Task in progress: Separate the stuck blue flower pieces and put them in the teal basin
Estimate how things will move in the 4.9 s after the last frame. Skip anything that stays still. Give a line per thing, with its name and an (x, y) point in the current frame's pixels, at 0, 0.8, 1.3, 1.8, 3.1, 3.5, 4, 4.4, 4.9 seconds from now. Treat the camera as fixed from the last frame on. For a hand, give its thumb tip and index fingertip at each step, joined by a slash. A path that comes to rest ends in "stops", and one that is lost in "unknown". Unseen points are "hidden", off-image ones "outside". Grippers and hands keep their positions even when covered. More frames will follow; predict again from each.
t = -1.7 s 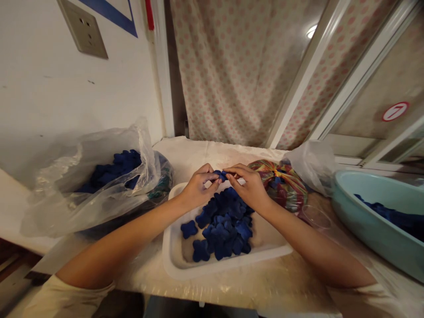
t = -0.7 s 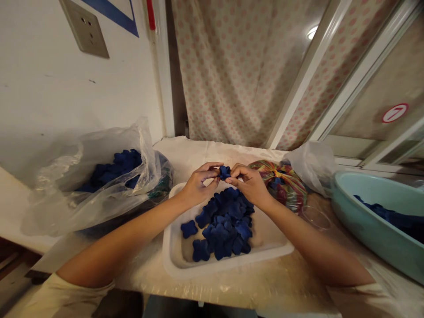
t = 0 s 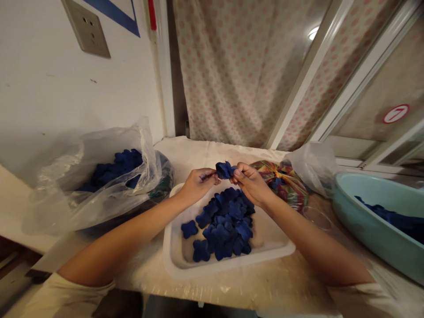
stack of blue fabric flowers: (223, 170) (225, 176) (216, 168) (219, 174) (212, 171) (216, 177) (221, 177) (221, 182) (214, 174)
blue fabric flower piece: hidden (227, 171) (239, 175) hidden hidden hidden hidden hidden hidden
left hand: (220, 176)/(222, 181) (227, 179)/(228, 181) (217, 170)/(219, 173) (216, 175)/(217, 182) (212, 169)/(212, 174) (216, 175)/(216, 181) (222, 180)/(219, 183) (222, 183)/(218, 187) (210, 173)/(208, 178)
right hand: (235, 171)/(239, 179) (229, 177)/(234, 181) (240, 166)/(245, 175) (222, 186)/(219, 178) (227, 189)/(238, 193) (223, 186)/(218, 179) (225, 185)/(225, 187) (221, 189)/(226, 192) (222, 188)/(231, 194)

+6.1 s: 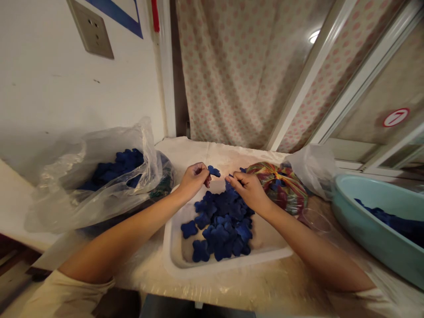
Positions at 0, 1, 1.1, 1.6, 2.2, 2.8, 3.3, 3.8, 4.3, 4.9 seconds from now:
stack of blue fabric flowers: (213, 171) (216, 175) (217, 176) (224, 177) (220, 172) (223, 176) (223, 180) (214, 175) (218, 178) (221, 178)
left hand: (209, 171)/(207, 176) (213, 176)/(211, 179) (215, 176)/(214, 180) (227, 182)/(225, 186) (221, 172)/(216, 180) (227, 184)/(223, 183) (227, 189)/(221, 187) (218, 172)/(214, 177) (214, 180)/(221, 168) (225, 185)/(223, 170)
right hand: (227, 178)/(240, 189) (224, 183)/(218, 181) (225, 181)/(221, 182) (223, 184)/(227, 187) (224, 182)/(222, 168) (225, 184)/(227, 187) (220, 194)/(230, 194) (220, 191)/(215, 175) (226, 184)/(220, 183) (224, 186)/(228, 189)

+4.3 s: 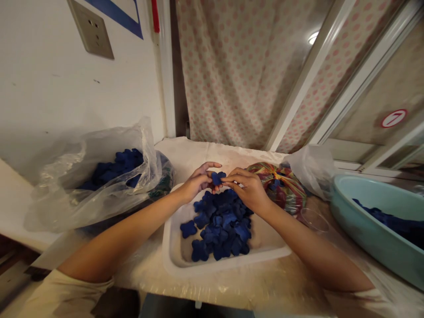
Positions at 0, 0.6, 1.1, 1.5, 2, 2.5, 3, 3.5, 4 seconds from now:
stack of blue fabric flowers: (217, 178) (220, 178) (221, 178) (221, 182) (223, 177) (224, 181) (224, 179) (224, 184) (224, 188)
left hand: (213, 180)/(220, 168) (224, 185)/(222, 170) (226, 181)/(220, 174) (224, 176)/(219, 185) (224, 178)/(220, 185) (226, 188)/(220, 199) (228, 187)/(225, 180) (226, 183)/(223, 185) (225, 184)/(224, 190)
right hand: (225, 184)/(219, 182) (223, 186)/(227, 189) (222, 188)/(228, 190) (224, 181)/(231, 189) (225, 182)/(230, 185) (222, 185)/(227, 191) (227, 181)/(230, 189) (224, 179)/(237, 189) (226, 180)/(231, 190)

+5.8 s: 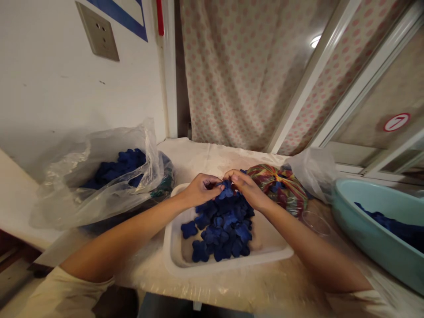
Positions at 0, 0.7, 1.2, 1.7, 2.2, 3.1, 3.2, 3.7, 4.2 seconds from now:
stack of blue fabric flowers: (226, 187) (226, 185) (226, 185) (225, 185) (221, 176) (220, 182) (221, 182) (227, 184) (222, 181)
blue fabric flower piece: hidden hidden hidden (231, 190) (235, 173) hidden hidden hidden hidden
left hand: (227, 189)/(222, 195) (227, 186)/(223, 190) (226, 186)/(231, 182) (224, 188)/(227, 184) (220, 178)/(221, 177) (222, 185)/(221, 175) (223, 185)/(222, 177) (222, 185)/(223, 182) (219, 181)/(219, 178)
right hand: (228, 179)/(223, 185) (229, 178)/(231, 186) (228, 180)/(230, 188) (226, 180)/(230, 186) (236, 169)/(242, 178) (225, 181)/(224, 184) (225, 181)/(226, 185) (229, 176)/(233, 184) (229, 176)/(232, 175)

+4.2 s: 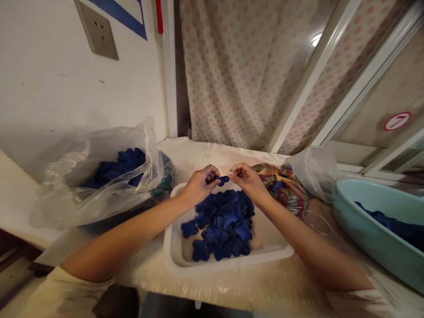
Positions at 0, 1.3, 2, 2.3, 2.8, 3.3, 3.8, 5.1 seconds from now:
left hand: (220, 181)/(219, 177) (226, 187)/(225, 182) (223, 185)/(224, 183) (223, 184)/(225, 183) (222, 181)/(220, 179) (223, 183)/(222, 182) (218, 176)/(216, 175) (218, 181)/(216, 178)
right hand: (229, 176)/(232, 175) (227, 180)/(229, 188) (226, 180)/(228, 182) (225, 181)/(232, 185) (228, 176)/(229, 181) (229, 175)/(234, 181) (233, 171)/(229, 177) (244, 164)/(248, 169)

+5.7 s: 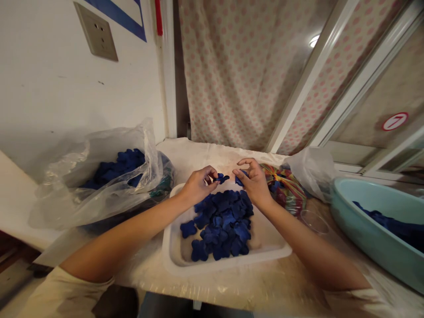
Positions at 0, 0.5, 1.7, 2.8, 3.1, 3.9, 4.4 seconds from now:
blue fabric flower piece: (238, 179) (233, 179) (229, 216) stops
right hand: (233, 169)/(239, 166) (232, 172)/(236, 162) (225, 177)/(227, 182) (223, 181)/(225, 183) (226, 179)/(224, 184) (225, 179)/(223, 182) (226, 180)/(227, 184)

